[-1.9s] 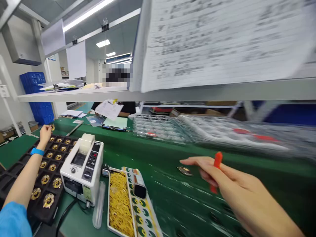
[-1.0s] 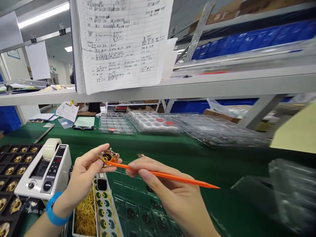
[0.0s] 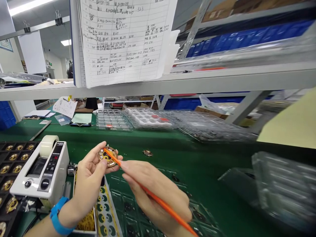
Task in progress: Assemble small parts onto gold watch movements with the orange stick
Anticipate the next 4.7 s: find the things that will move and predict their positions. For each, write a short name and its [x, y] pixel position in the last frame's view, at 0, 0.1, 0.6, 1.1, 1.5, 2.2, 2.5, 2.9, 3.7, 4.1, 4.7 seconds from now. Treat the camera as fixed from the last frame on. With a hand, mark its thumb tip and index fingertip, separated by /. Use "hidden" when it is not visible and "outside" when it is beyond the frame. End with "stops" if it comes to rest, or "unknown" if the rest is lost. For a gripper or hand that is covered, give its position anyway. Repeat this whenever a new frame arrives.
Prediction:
orange plastic stick: [151, 194] [140, 201] [176, 167] [156, 200] [139, 187] [147, 166] [112, 168] [148, 151] [158, 172] [138, 151] [131, 170]
gold watch movement: [109, 156] [107, 156] [110, 161] [105, 164] [112, 165] [100, 150] [87, 144] [88, 144] [99, 150] [103, 153] [105, 153]
small yellow ring: [108, 155] [107, 156] [109, 160] [111, 163] [112, 165] [117, 164] hidden hidden hidden hidden hidden
small dark round part: hidden hidden hidden hidden hidden hidden hidden hidden hidden [123, 149] [114, 157]
left hand: [110, 156]/[107, 141] [109, 154]/[107, 142] [117, 165]/[115, 150] [112, 162]/[112, 160] [115, 171]/[120, 154] [103, 156]/[102, 139] [90, 150]/[87, 132] [90, 148]/[89, 131] [101, 154]/[101, 139] [113, 162]/[115, 155] [114, 162]/[117, 163]
right hand: [126, 172]/[118, 171] [119, 176]/[111, 175] [158, 156]/[144, 157] [130, 172]/[125, 175] [123, 164]/[118, 165] [119, 163]/[126, 172] [101, 168]/[104, 173] [139, 153]/[142, 156] [147, 171]/[151, 171] [127, 147]/[123, 153] [119, 154]/[112, 160]

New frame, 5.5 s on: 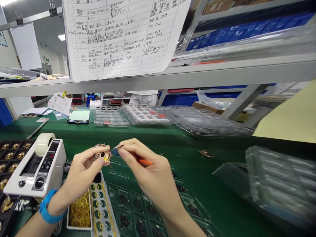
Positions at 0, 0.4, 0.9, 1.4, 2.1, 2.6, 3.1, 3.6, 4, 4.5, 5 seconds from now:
orange plastic stick: [142, 161] [147, 158] [139, 163] [133, 168] [118, 165] [132, 184] [129, 188] [129, 191] [137, 179] [135, 189] [132, 185]
gold watch movement: [102, 153] [106, 155] [108, 157] [106, 157] [102, 157] [107, 163] [105, 164] [104, 164] [99, 161] [98, 167] [98, 165]
small dark round part: [115, 151] [113, 156] [108, 159] [107, 158] [107, 161] [107, 163] [105, 163] [103, 162] [101, 162] hidden hidden
left hand: [107, 157]/[114, 150] [107, 159]/[109, 147] [110, 161]/[113, 149] [109, 160]/[112, 149] [103, 159]/[106, 163] [110, 161]/[104, 153] [106, 164]/[111, 157] [105, 165]/[112, 157] [104, 158]/[98, 159] [110, 169]/[100, 168] [107, 170]/[100, 167]
right hand: [118, 149]/[116, 159] [117, 152]/[117, 159] [114, 154]/[113, 163] [112, 154]/[111, 162] [110, 154]/[111, 162] [114, 158]/[111, 159] [111, 164]/[108, 164] [111, 163]/[108, 164] [115, 159]/[112, 158] [110, 167]/[113, 178] [109, 164]/[118, 181]

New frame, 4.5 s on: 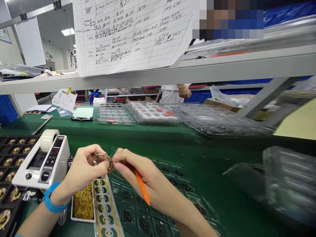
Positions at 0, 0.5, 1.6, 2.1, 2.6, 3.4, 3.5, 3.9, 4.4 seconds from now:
orange plastic stick: [141, 184] [138, 181] hidden hidden hidden [139, 157] [139, 156] stops
gold watch movement: [103, 163] [103, 160] hidden hidden hidden [112, 161] [112, 159] [111, 158] [113, 155]
piece of clear tape: hidden hidden hidden [29, 205] [56, 192] [111, 163] [112, 162] [111, 161] [113, 159]
left hand: [115, 165]/[105, 164] [112, 165]/[105, 162] [75, 198]/[79, 196] [30, 195]/[30, 210] [46, 181]/[45, 194] [110, 163]/[103, 176] [110, 161]/[103, 174] [109, 160]/[103, 174] [95, 149]/[97, 151]

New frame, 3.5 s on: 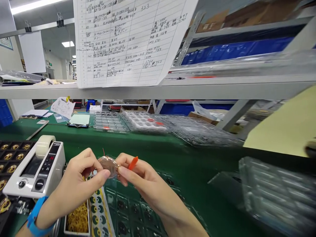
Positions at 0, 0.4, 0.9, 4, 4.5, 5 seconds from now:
orange plastic stick: [132, 164] [130, 164] [131, 162] hidden hidden [202, 209]
gold watch movement: [108, 167] [107, 165] [109, 163] hidden [166, 160] [166, 160]
gold watch movement: hidden hidden hidden hidden [17, 128] [101, 158]
left hand: [106, 169]/[99, 181] [105, 167]/[98, 181] [92, 156]/[94, 158] [12, 144]/[10, 143] [17, 125]/[19, 123] [99, 160]/[102, 143]

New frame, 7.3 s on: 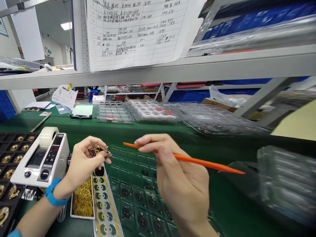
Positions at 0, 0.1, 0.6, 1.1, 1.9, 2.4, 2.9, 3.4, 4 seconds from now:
orange plastic stick: [180, 157] [149, 162] [126, 156] [111, 155] [134, 196] [131, 193] [134, 185] [141, 161] [139, 165]
gold watch movement: [100, 153] [99, 149] [109, 153] [86, 134] [99, 145] [102, 147] stops
clear plastic tray of dark round parts: [148, 196] [148, 196] [148, 196] [148, 196] [148, 196] [148, 196] [161, 196] [165, 171] [174, 187]
left hand: [109, 152]/[105, 149] [108, 148]/[104, 145] [112, 160]/[115, 144] [92, 141]/[88, 128] [104, 152]/[103, 139] [108, 153]/[106, 141] [108, 152]/[105, 140] stops
right hand: [159, 145]/[137, 153] [130, 152]/[119, 156] [116, 150]/[113, 155] [98, 157]/[106, 164] [131, 196]/[124, 195] [131, 193]/[124, 194] [131, 184]/[123, 180] [133, 161]/[134, 158] [131, 168]/[133, 165]

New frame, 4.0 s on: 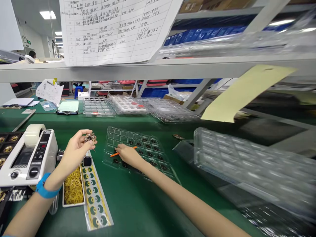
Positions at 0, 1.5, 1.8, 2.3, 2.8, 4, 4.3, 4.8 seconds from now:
orange plastic stick: [120, 153] [135, 137] [131, 137] [120, 138] [127, 136] [128, 139] [124, 141] [116, 142]
gold watch movement: [90, 139] [98, 139] [102, 141] [96, 138] [98, 137] [103, 140] [102, 141] [96, 142]
small dark round part: hidden [108, 138] [107, 144] [98, 139] [103, 137] [103, 142] [101, 143] [96, 142]
left hand: [96, 141]/[92, 134] [98, 144]/[102, 126] [103, 145]/[104, 131] [96, 141]/[95, 129] [97, 142]/[98, 127] [102, 146]/[105, 132] [105, 148]/[104, 135] [101, 140]/[96, 137]
right hand: [114, 157]/[116, 154] [111, 136]/[111, 143] [106, 138]/[107, 145] [102, 136]/[102, 137] [108, 135]/[108, 142] [108, 138]/[108, 145] [106, 140]/[106, 146] [101, 140]/[101, 143]

